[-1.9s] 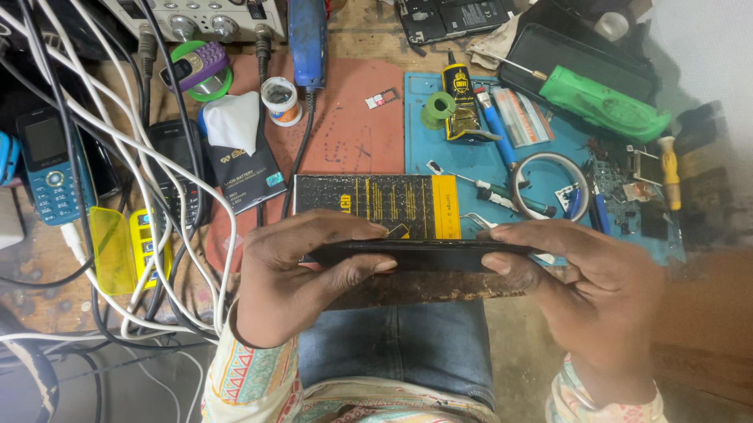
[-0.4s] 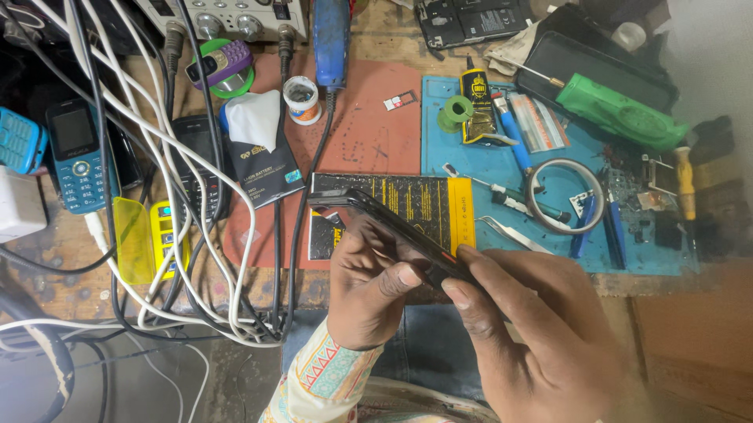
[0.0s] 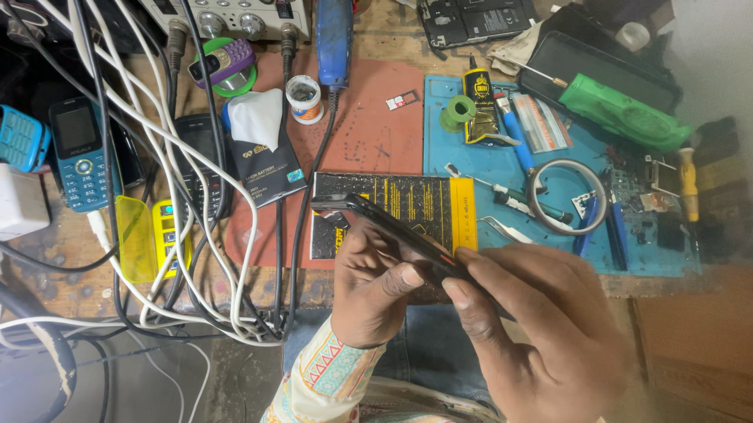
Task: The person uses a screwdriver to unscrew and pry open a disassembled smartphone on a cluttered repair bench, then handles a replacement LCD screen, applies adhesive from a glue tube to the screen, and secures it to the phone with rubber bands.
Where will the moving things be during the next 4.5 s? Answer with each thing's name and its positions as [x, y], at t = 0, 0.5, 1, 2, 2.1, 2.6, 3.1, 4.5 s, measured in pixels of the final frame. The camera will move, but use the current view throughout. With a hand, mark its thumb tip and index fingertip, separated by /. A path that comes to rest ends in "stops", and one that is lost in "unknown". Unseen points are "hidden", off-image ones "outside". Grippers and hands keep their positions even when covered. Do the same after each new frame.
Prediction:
black smartphone: [406, 242] [399, 232] [373, 230] [369, 210] [371, 211] [390, 224] [429, 257] [383, 241]
left hand: [417, 272]/[405, 235] [432, 276]/[415, 245] [360, 246]/[361, 207] [365, 231]/[339, 182] [367, 233]/[342, 185] [394, 257]/[363, 189] [428, 306]/[417, 245] [351, 246]/[340, 212]
right hand: [453, 293]/[469, 256] [436, 272]/[456, 229] [456, 296]/[472, 260] [452, 286]/[480, 256] [453, 290]/[480, 261] [442, 301]/[469, 250] [476, 286]/[491, 224] [449, 309]/[450, 263]

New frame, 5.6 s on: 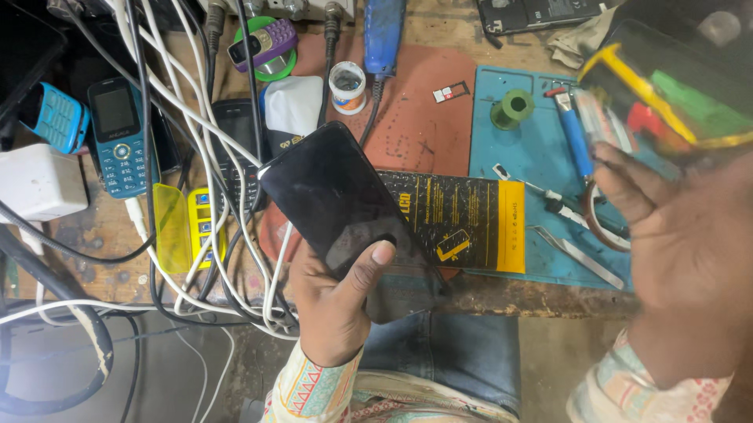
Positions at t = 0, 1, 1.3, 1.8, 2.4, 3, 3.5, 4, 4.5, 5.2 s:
black smartphone: [351, 221] [339, 229] [333, 232] [329, 233] [331, 230] [331, 227] [328, 226] [324, 226] [315, 227] [326, 226]
black and yellow glue tube: [641, 96] [520, 256] [496, 269] [494, 274] [493, 271] [493, 270] [491, 270] [492, 270] [492, 273] [499, 271]
left hand: [385, 252]/[365, 214] [377, 261]/[346, 229] [375, 264]/[351, 241] [375, 266]/[349, 243] [375, 263]/[348, 237] [377, 259]/[344, 223] [375, 257]/[343, 224] [371, 257]/[340, 226] [359, 256]/[322, 227] [372, 263]/[342, 230]
right hand: [718, 163]/[695, 132] [512, 294]/[528, 245] [486, 303]/[501, 263] [482, 302]/[498, 268] [482, 295]/[496, 264] [482, 290]/[495, 261] [480, 291]/[494, 261] [479, 294]/[493, 263] [477, 295]/[491, 264] [486, 292]/[500, 266]

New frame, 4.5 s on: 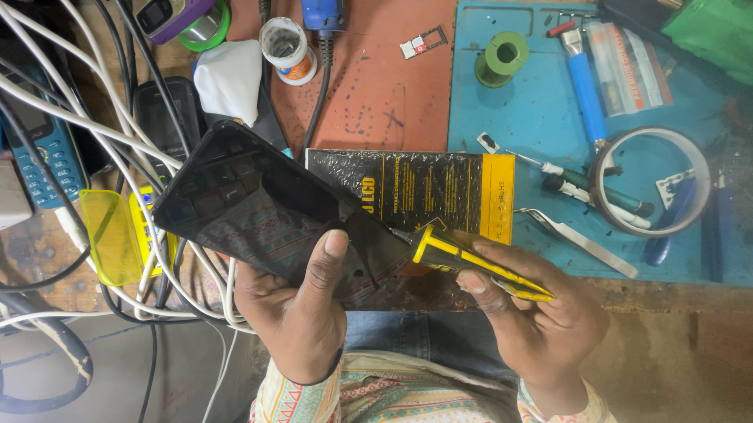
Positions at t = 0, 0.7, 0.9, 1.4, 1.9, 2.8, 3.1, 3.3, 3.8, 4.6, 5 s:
left hand: [336, 243]/[292, 214] [351, 249]/[316, 215] [350, 249]/[316, 216] [347, 246]/[315, 220] [335, 245]/[296, 221] [340, 246]/[301, 219] [334, 243]/[300, 229] [338, 247]/[298, 223] [346, 248]/[313, 222] [343, 248]/[309, 226] [348, 248]/[318, 222]
right hand: [470, 276]/[487, 241] [480, 273]/[497, 244] [474, 275]/[493, 245] [471, 277]/[489, 242] [472, 278]/[491, 247] [472, 277]/[490, 245] [472, 278]/[491, 246] [477, 278]/[496, 248] [472, 278]/[490, 247] [482, 279]/[500, 250] [474, 278]/[490, 246]

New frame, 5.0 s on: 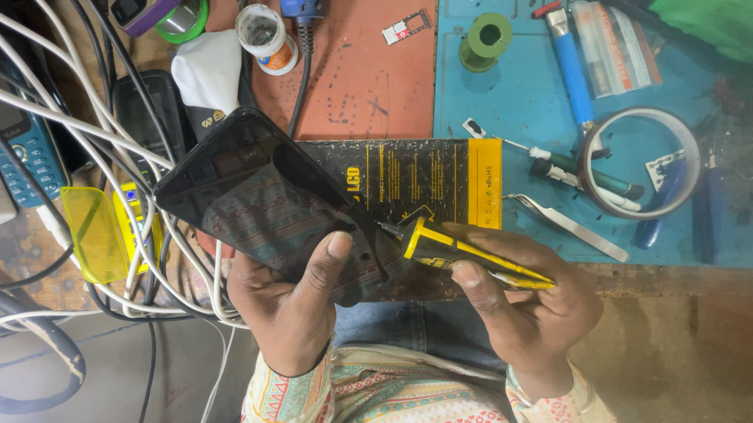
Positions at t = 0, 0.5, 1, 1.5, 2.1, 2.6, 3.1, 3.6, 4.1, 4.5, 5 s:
black smartphone: [280, 206] [265, 206] [261, 209] [261, 208] [278, 204] [277, 204] [287, 206] [283, 210] [284, 209] [279, 207] [278, 206]
black and yellow glue tube: [474, 253] [475, 255] [476, 258] [475, 258] [483, 254] [477, 257] [479, 257] [532, 229] [495, 241] [494, 274] [500, 275]
left hand: [340, 240]/[308, 215] [323, 234]/[279, 208] [320, 237]/[276, 210] [320, 237]/[274, 206] [328, 235]/[279, 192] [333, 239]/[296, 205] [339, 241]/[298, 198] [322, 244]/[286, 192] [326, 244]/[286, 193] [338, 241]/[281, 193] [330, 238]/[279, 193]
right hand: [468, 267]/[483, 235] [467, 267]/[482, 237] [466, 268]/[481, 237] [467, 268]/[482, 237] [476, 267]/[493, 238] [466, 269]/[484, 239] [469, 269]/[486, 239] [526, 254]/[557, 225] [505, 254]/[530, 232] [492, 275]/[504, 251] [496, 275]/[508, 254]

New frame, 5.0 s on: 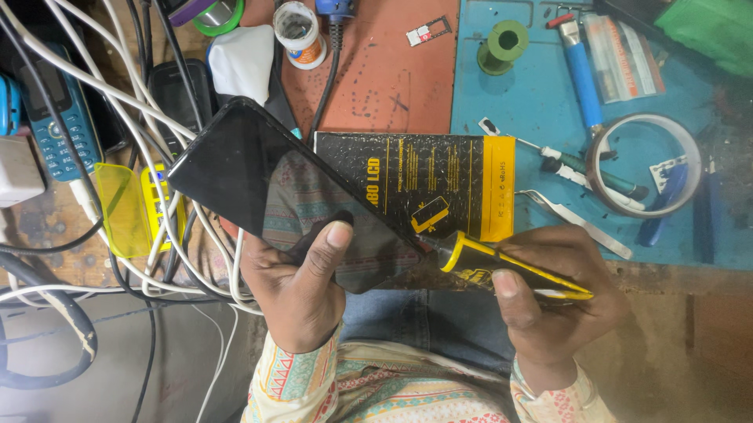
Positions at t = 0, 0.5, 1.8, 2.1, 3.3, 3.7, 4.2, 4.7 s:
black smartphone: [294, 196] [294, 199] [391, 253] [410, 244] [379, 238] [395, 237] [399, 255] [400, 256]
black and yellow glue tube: [508, 268] [552, 228] [572, 100] stops
SIM card tray: [428, 31] [428, 31] [428, 31] [428, 31] [424, 8] [431, 61] [440, 201] [443, 210]
left hand: [342, 231]/[295, 184] [328, 230]/[300, 195] [289, 296]/[328, 219] [411, 276]/[403, 232] [374, 259]/[374, 223] [382, 268]/[385, 211] [382, 281]/[394, 246] [383, 287]/[394, 256]
right hand: [502, 273]/[514, 253] [526, 241]/[573, 203] [477, 223]/[542, 122] [438, 159]/[455, 98] [431, 19]/outside [446, 88]/[443, 23] [468, 202]/[446, 154] [474, 211]/[451, 164]

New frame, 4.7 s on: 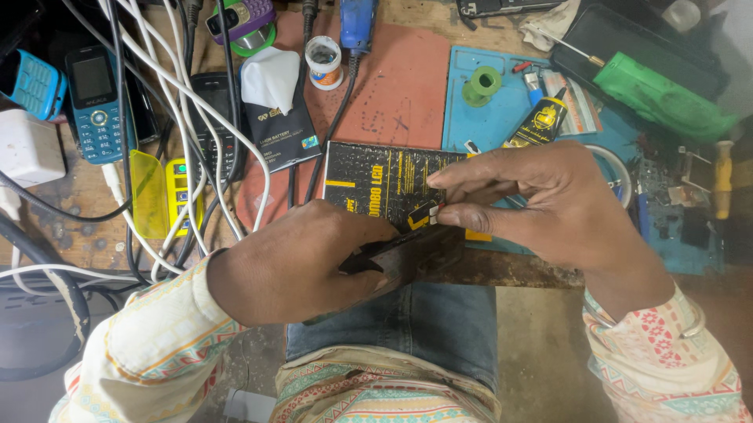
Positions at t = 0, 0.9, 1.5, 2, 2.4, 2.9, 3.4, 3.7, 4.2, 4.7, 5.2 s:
black smartphone: [394, 256] [400, 192] [412, 179] [403, 179] [408, 184] [360, 164] [377, 188] [370, 198] [344, 199] [302, 202] [332, 202]
SIM card tray: [434, 214] [448, 165] hidden hidden hidden hidden hidden hidden hidden hidden hidden
clear tub of rubber bands: hidden hidden hidden hidden hidden hidden outside [415, 38] [411, 46] stops
left hand: [379, 283]/[388, 258] [378, 224]/[401, 189] [373, 208]/[406, 175] [372, 205]/[396, 178] [373, 205]/[397, 170] [357, 175]/[355, 138] [378, 206]/[371, 181] [373, 213]/[363, 181] [343, 218]/[330, 182] [304, 226]/[281, 179] [335, 225]/[316, 182]
right hand: [458, 219]/[441, 177] [465, 172]/[462, 141] [453, 188]/[448, 150] [452, 185]/[445, 159] [454, 176]/[447, 142] outside outside [442, 72]/[444, 60] [425, 49]/[422, 33] [400, 71]/[395, 58] [425, 37]/[420, 17]

